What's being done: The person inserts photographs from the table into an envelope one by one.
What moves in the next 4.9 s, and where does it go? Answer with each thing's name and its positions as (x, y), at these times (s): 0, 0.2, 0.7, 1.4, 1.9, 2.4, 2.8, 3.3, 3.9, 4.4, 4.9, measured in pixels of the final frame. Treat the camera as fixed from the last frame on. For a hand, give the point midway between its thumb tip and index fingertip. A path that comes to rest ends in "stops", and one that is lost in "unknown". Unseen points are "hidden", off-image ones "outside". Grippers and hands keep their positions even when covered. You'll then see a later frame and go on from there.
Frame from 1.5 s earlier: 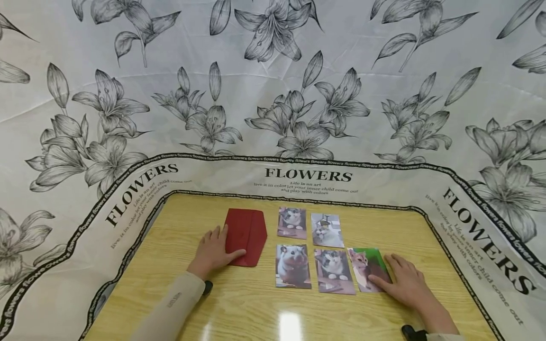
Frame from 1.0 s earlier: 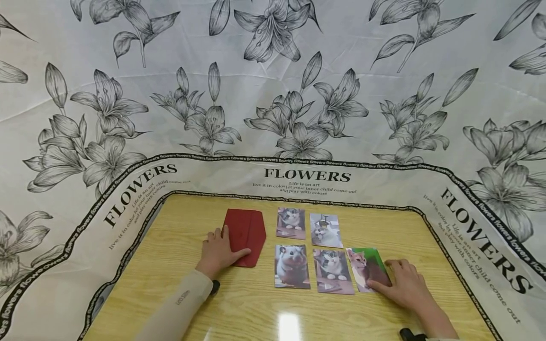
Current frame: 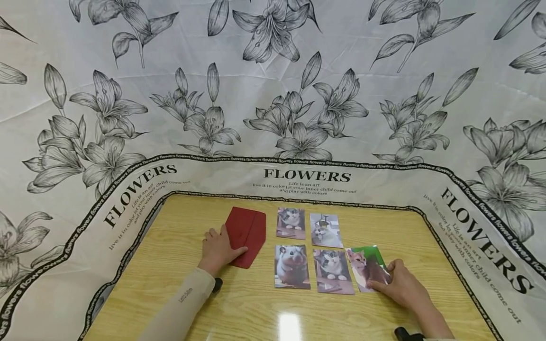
red envelope: (244, 237) (244, 237) (243, 236) (247, 232) (248, 228) (251, 227) stops
orange kitten photo with green background: (369, 268) (369, 268) (368, 267) (370, 257) (347, 236) (320, 230) (303, 223) (287, 217) (276, 214) (270, 214) (268, 214)
left hand: (244, 238) (243, 238) (242, 238) (246, 234) (248, 231) (251, 230) stops
right hand: (386, 276) (386, 275) (391, 269) (392, 256) (370, 240) (343, 237) (326, 233) (308, 225) (297, 222) (289, 221) (284, 221)

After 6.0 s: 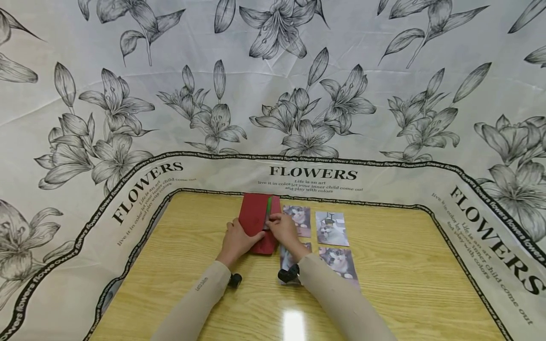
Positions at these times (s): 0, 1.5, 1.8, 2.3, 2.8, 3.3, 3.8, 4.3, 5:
right hand: (276, 219) (300, 221) (318, 223) (344, 228) (352, 235) stops

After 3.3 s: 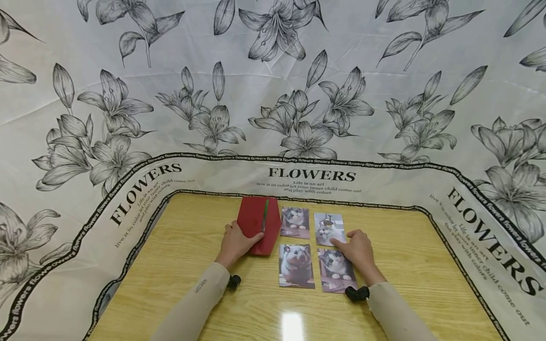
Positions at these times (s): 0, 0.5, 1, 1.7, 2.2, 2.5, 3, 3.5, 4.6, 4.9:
pale white cat photo: (329, 229) (329, 229) (329, 229) (329, 229) (330, 229) (328, 229) (325, 219) (307, 214) (280, 216) (277, 215)
right hand: (348, 238) (348, 239) (348, 238) (347, 236) (349, 235) (350, 233) (346, 222) (329, 219) (301, 220) (297, 220)

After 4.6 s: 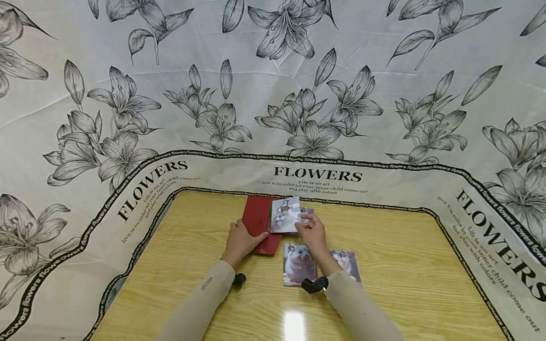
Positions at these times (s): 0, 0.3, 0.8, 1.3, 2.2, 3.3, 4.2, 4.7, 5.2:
pale white cat photo: (286, 215) (282, 214) (279, 215) (275, 215) (271, 215) stops
right hand: (306, 220) (302, 220) (295, 221) (288, 221) (282, 220) (292, 220) (321, 224) (318, 226) (316, 227)

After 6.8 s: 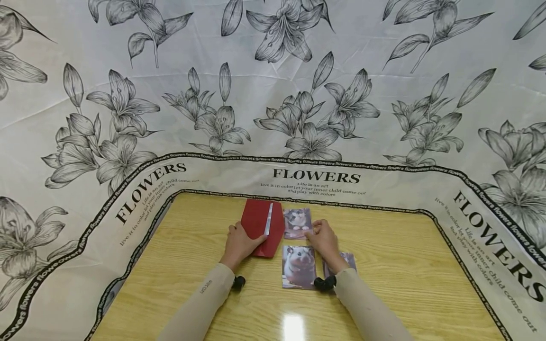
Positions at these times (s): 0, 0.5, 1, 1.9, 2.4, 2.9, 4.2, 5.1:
gray and white cat photo: (298, 224) (297, 224) (300, 217) (288, 217) (281, 217) (278, 218) (270, 218) (269, 217)
right hand: (318, 228) (318, 228) (322, 222) (309, 221) (303, 223) (297, 222) (282, 223) (277, 221)

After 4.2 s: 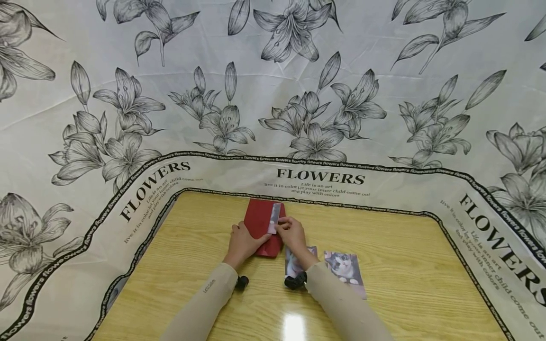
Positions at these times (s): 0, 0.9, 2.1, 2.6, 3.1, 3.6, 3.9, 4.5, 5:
right hand: (285, 223) (281, 221) (302, 223) (320, 228) (336, 238) (348, 252) (355, 261) (358, 275) (359, 278)

